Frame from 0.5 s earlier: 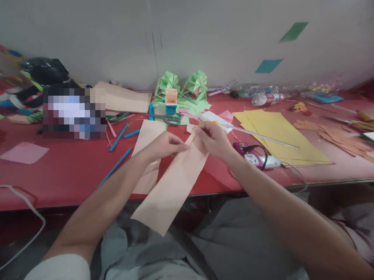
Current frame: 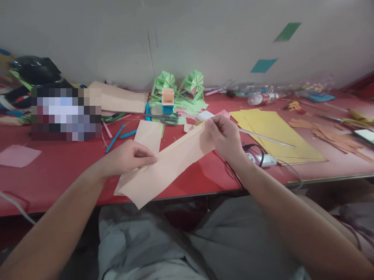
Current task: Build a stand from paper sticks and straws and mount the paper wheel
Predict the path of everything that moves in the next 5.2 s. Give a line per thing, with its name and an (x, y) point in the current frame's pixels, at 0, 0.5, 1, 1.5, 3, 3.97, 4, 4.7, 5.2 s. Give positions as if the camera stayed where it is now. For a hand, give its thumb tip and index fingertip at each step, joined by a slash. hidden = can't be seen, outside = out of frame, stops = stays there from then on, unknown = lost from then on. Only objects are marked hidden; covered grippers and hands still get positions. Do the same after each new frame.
peach paper strip: (171, 164) (170, 160) (165, 162) (161, 164) (170, 167) (170, 164) stops
left hand: (159, 161)/(156, 165) (139, 170)/(137, 168) (129, 161)/(128, 164) (127, 158)/(126, 160) (161, 154)/(158, 158) (139, 160)/(145, 159) (138, 160)/(145, 159) (162, 172)/(159, 157) (168, 171)/(167, 157)
right hand: (205, 120)/(207, 127) (208, 121)/(210, 129) (203, 131)/(208, 138) (194, 141)/(194, 140) (186, 153)/(185, 153) (201, 151)/(197, 154) (201, 151)/(197, 154) (190, 162)/(184, 151) (182, 164)/(179, 151)

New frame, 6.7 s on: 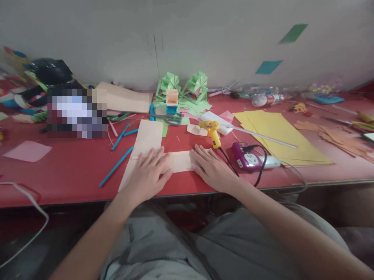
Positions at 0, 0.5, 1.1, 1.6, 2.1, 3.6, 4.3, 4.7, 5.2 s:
left hand: (170, 170)/(170, 154) (165, 171)/(163, 153) (164, 170)/(162, 153) (171, 172)/(171, 154) (166, 170)/(166, 154) (146, 159)/(153, 162) (173, 175)/(168, 156) (170, 174)/(172, 158) (156, 171)/(160, 157)
right hand: (193, 165)/(190, 151) (193, 167)/(195, 150) (192, 165)/(195, 150) (175, 167)/(172, 152) (192, 165)/(193, 149) (206, 159)/(199, 159) (183, 172)/(181, 156) (184, 171)/(180, 156) (206, 167)/(201, 157)

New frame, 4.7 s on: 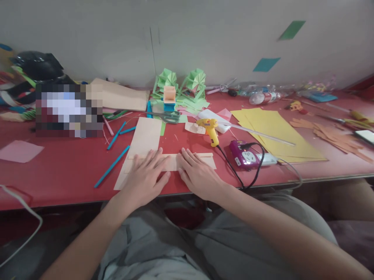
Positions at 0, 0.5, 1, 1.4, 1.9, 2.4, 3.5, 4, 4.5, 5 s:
left hand: (167, 173)/(170, 157) (153, 170)/(157, 156) (143, 154)/(145, 157) (144, 154)/(144, 157) (137, 160)/(148, 161) (165, 173)/(163, 158) (155, 175)/(156, 156) (144, 164)/(153, 159) (146, 156)/(149, 159) (146, 156)/(150, 161)
right hand: (181, 169)/(178, 154) (203, 166)/(199, 156) (207, 152)/(201, 154) (206, 155)/(201, 155) (208, 156)/(202, 158) (193, 169)/(187, 156) (197, 168)/(193, 153) (202, 160)/(199, 155) (202, 154)/(199, 156) (207, 154)/(203, 157)

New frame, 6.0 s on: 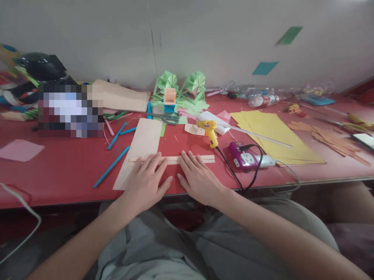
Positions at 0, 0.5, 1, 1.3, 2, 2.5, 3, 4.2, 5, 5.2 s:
right hand: (180, 175)/(178, 158) (191, 171)/(188, 157) (197, 168)/(193, 157) (201, 167)/(193, 163) (201, 158)/(200, 161) (200, 156)/(195, 158) (199, 157)/(197, 161) (184, 177)/(177, 162) (199, 171)/(192, 161) (199, 170)/(195, 161)

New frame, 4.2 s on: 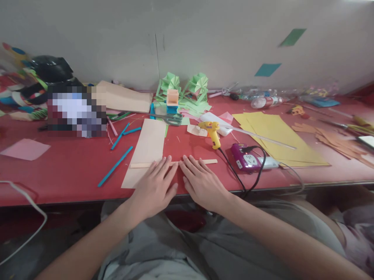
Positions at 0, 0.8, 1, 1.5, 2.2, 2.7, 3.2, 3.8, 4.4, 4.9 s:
peach paper strip: (174, 163) (174, 163) (174, 164) (174, 164) (173, 160) (165, 150) (163, 145) (169, 146) stops
yellow hot glue gun: (212, 130) (212, 130) (212, 130) (212, 130) (212, 130) (212, 129) (217, 123) (190, 151) (177, 168) (177, 166)
left hand: (174, 183)/(176, 164) (166, 184)/(171, 164) (166, 185)/(169, 164) (163, 185)/(166, 164) (163, 158)/(166, 163) (156, 150)/(160, 151) (157, 146)/(163, 143) (164, 148)/(166, 145) stops
right hand: (187, 178)/(180, 163) (202, 172)/(195, 162) (202, 171)/(197, 162) (205, 171)/(198, 163) (206, 155)/(202, 161) (212, 138)/(217, 138) (212, 131)/(216, 136) (188, 161)/(192, 166) (178, 180)/(179, 183) (177, 178)/(184, 182)

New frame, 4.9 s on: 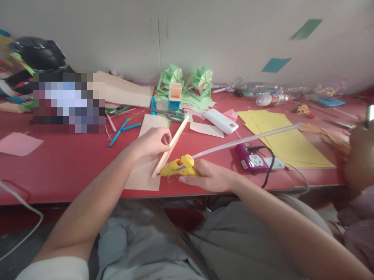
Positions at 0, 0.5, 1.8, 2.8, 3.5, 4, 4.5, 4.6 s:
peach paper strip: (172, 145) (172, 145) (171, 149) (169, 152) (159, 155) stops
yellow hot glue gun: (181, 167) (184, 160) (192, 145) (195, 142) (199, 138) (208, 133) stops
left hand: (167, 147)/(168, 144) (166, 147)/(168, 143) (165, 151)/(167, 147) (163, 154)/(165, 150) (151, 156)/(155, 152) stops
right hand: (181, 179)/(187, 183) (183, 170)/(193, 173) (189, 153)/(202, 157) (192, 151)/(198, 156) (196, 145)/(204, 151) (203, 140)/(213, 145) (205, 138)/(210, 142) (206, 138)/(211, 142)

